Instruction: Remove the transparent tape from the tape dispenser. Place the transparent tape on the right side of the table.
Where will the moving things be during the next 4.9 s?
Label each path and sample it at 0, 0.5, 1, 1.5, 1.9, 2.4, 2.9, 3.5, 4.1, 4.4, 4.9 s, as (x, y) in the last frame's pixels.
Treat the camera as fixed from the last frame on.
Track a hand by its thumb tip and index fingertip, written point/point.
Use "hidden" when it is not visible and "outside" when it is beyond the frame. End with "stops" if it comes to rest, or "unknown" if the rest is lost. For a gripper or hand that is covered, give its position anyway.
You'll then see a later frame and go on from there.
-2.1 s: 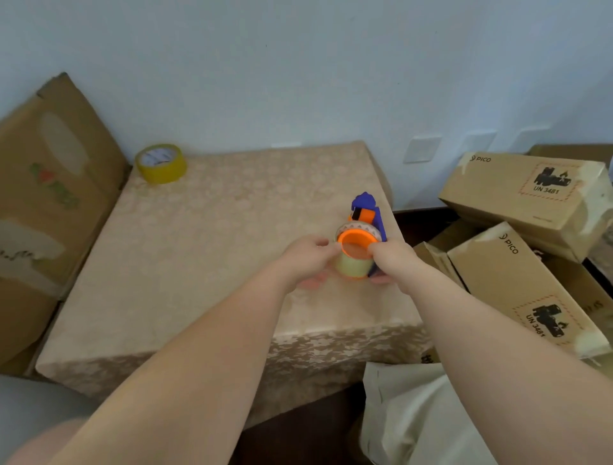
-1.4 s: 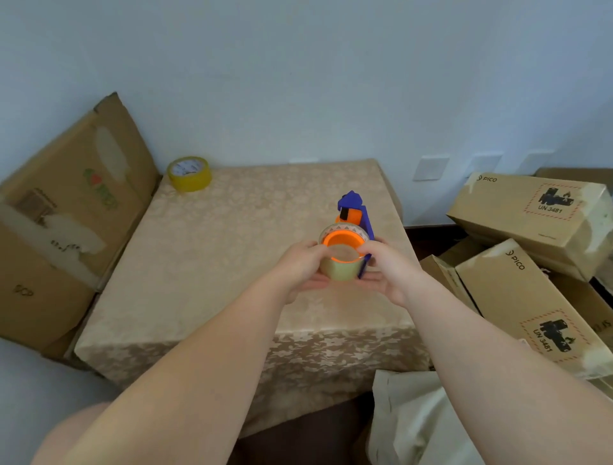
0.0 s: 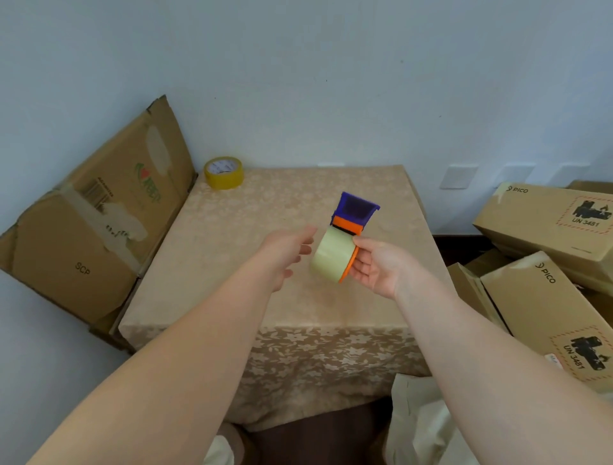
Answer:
orange and blue tape dispenser: (349, 231) (359, 236) (374, 239) (375, 264) (381, 273) stops
pale transparent tape roll: (333, 254) (317, 246) (299, 231) (318, 229) (326, 232) (337, 226) (334, 222) (331, 230) (328, 226) (326, 237) (309, 251)
left hand: (317, 228)/(316, 241) (311, 235)/(312, 231) (295, 229)/(298, 217) (308, 237)/(314, 226) (322, 233)/(323, 223) (325, 252)/(330, 239) (322, 249)/(325, 243) (322, 247)/(325, 241) (327, 237)/(327, 233) (324, 239)/(328, 240) (310, 223)/(328, 219)
right hand: (349, 241)/(345, 240) (364, 235)/(360, 236) (393, 244)/(377, 227) (359, 216)/(353, 236) (323, 243)/(322, 234) (326, 231)/(325, 221) (333, 215)/(334, 210) (328, 217)/(330, 217) (327, 215)/(329, 217) (349, 203)/(340, 221) (293, 272)/(313, 202)

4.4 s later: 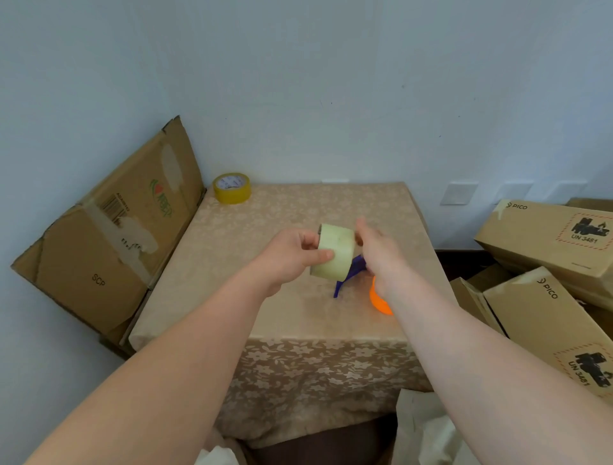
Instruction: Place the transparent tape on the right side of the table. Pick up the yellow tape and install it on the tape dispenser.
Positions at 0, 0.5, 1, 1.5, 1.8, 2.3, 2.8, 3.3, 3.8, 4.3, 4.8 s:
pale transparent tape roll: (333, 252) (316, 265) (333, 269) (332, 262) (326, 244) (329, 212) (364, 181) (386, 177) stops
yellow tape roll: (232, 188) (232, 188) (232, 188) (232, 188) (232, 188) (232, 188) (232, 188) (232, 188) (232, 188) (231, 188) (273, 185)
left hand: (332, 254)/(335, 255) (317, 238)/(335, 235) (331, 256)/(332, 266) (323, 235)/(337, 240) (308, 218)/(320, 222) (314, 201)/(324, 196) (329, 169)/(331, 178) (332, 181)/(341, 189) (291, 175)/(293, 177) (233, 198)/(236, 190) (273, 182)/(273, 182)
right hand: (355, 219)/(346, 236) (301, 285)/(321, 218) (302, 280)/(321, 227) (325, 238)/(323, 239) (332, 214)/(326, 226) (342, 191)/(340, 204) (364, 184)/(365, 188) (384, 180)/(391, 187) (348, 169)/(360, 163) (290, 186)/(296, 181) (298, 181)/(297, 185)

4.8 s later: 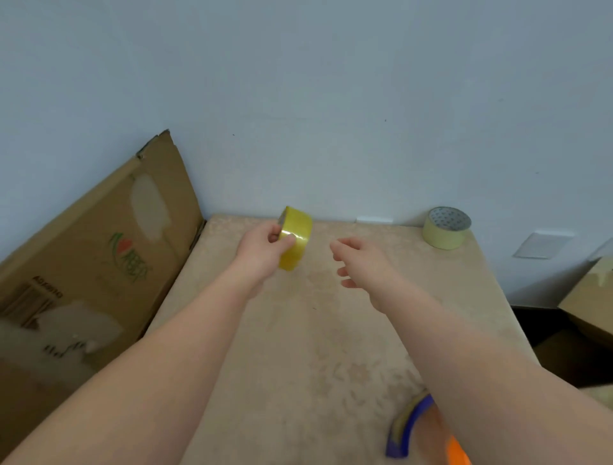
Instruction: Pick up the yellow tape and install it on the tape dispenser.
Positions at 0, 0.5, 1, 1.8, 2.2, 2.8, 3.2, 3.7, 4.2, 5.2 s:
orange and blue tape dispenser: (443, 441) (443, 441) (443, 441) (449, 387) (453, 371) (444, 338) (431, 319) (405, 316) (413, 304) (377, 264)
yellow tape roll: (294, 238) (379, 341) (396, 415) (373, 429) (379, 428) (391, 426) outside outside (425, 419) (392, 380)
left hand: (294, 238)/(294, 235) (380, 366)/(383, 354) (401, 432)/(407, 421) (375, 438)/(373, 401) (361, 435)/(377, 421) (393, 432)/(401, 432) (454, 464)/(455, 441) (447, 444)/(435, 434) (399, 426)/(351, 367) outside/(381, 379)
right hand: (332, 242)/(329, 243) (405, 315)/(379, 317) (417, 393)/(400, 407) (466, 455)/outside (504, 448)/(481, 416) (504, 399)/(477, 389) (466, 421)/(440, 381) (446, 462)/(400, 390) (499, 408)/(441, 389) (541, 400)/(454, 364)

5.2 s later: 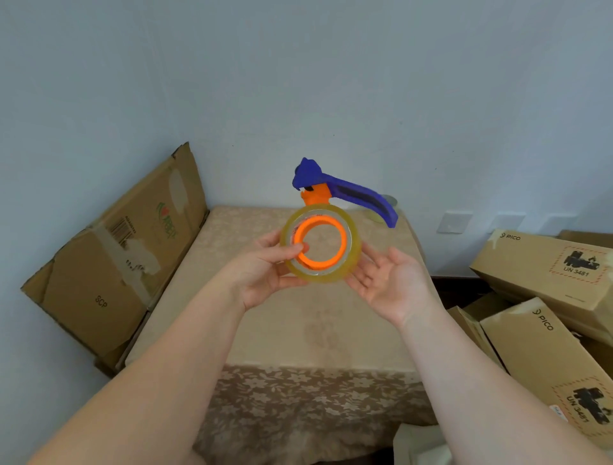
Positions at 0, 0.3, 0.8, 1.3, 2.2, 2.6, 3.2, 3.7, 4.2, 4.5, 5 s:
orange and blue tape dispenser: (323, 211) (324, 222) (358, 250) (370, 247) (362, 245) (343, 259) (333, 276) (337, 277) (338, 276) (336, 280) (334, 284)
yellow tape roll: (320, 244) (309, 253) (333, 265) (345, 242) (336, 263) (315, 268) (327, 246) (332, 241) (334, 239) (334, 243) (336, 248)
left hand: (307, 249)/(311, 230) (296, 251)/(301, 218) (330, 254)/(330, 214) (354, 257)/(336, 203) (321, 259)/(327, 227) (305, 254)/(324, 227) (312, 244)/(324, 223) (322, 242)/(331, 222) (322, 233)/(334, 216) (319, 231)/(332, 220) (317, 239)/(330, 230)
right hand: (385, 247)/(354, 244) (363, 220)/(341, 234) (339, 269)/(339, 252) (345, 258)/(342, 252) (360, 248)/(352, 242) (325, 303)/(311, 266) (352, 289)/(341, 273) (356, 286)/(349, 276) (359, 282)/(350, 269) (356, 288)/(347, 273) (355, 293)/(344, 278)

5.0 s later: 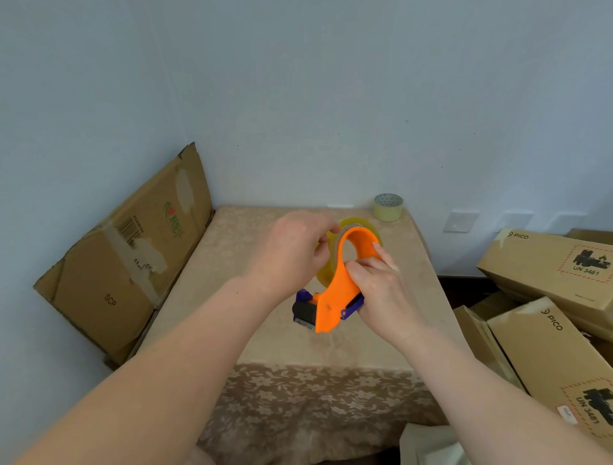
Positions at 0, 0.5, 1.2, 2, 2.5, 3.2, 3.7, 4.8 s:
orange and blue tape dispenser: (340, 283) (344, 275) (344, 280) (359, 264) (323, 269) (329, 288) (327, 288) (342, 246)
yellow tape roll: (342, 246) (342, 244) (345, 252) (361, 236) (340, 277) (351, 311) (347, 299) (333, 270)
left hand: (323, 238)/(337, 228) (321, 248)/(325, 247) (323, 250)/(320, 258) (315, 262)/(314, 265) (278, 241)/(282, 250) (247, 257)/(249, 266) (277, 255)/(281, 263) (317, 269)/(321, 269)
right hand: (361, 292)/(350, 276) (363, 290)/(355, 272) (343, 305)/(340, 285) (339, 288)/(345, 269) (324, 306)/(342, 290) (332, 271)/(339, 287) (327, 278)/(350, 298) (354, 256)/(346, 260)

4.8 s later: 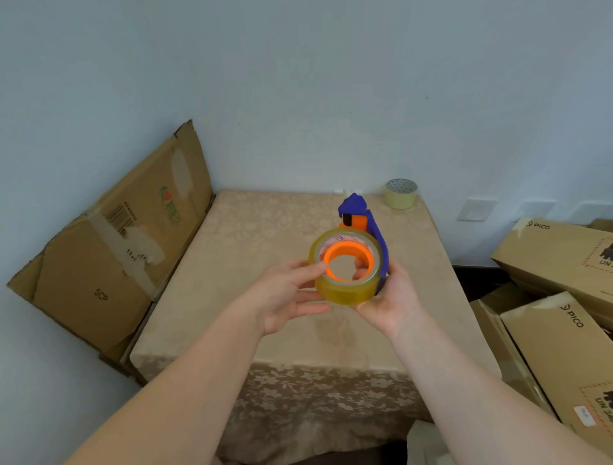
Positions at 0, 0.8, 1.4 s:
orange and blue tape dispenser: (356, 240) (330, 218) (333, 225)
yellow tape roll: (346, 266) (326, 236) (328, 241)
left hand: (329, 266)/(333, 265) (314, 235)/(305, 233) (317, 232)/(310, 230)
right hand: (369, 251)/(361, 256) (337, 226)/(339, 235) (343, 229)/(346, 238)

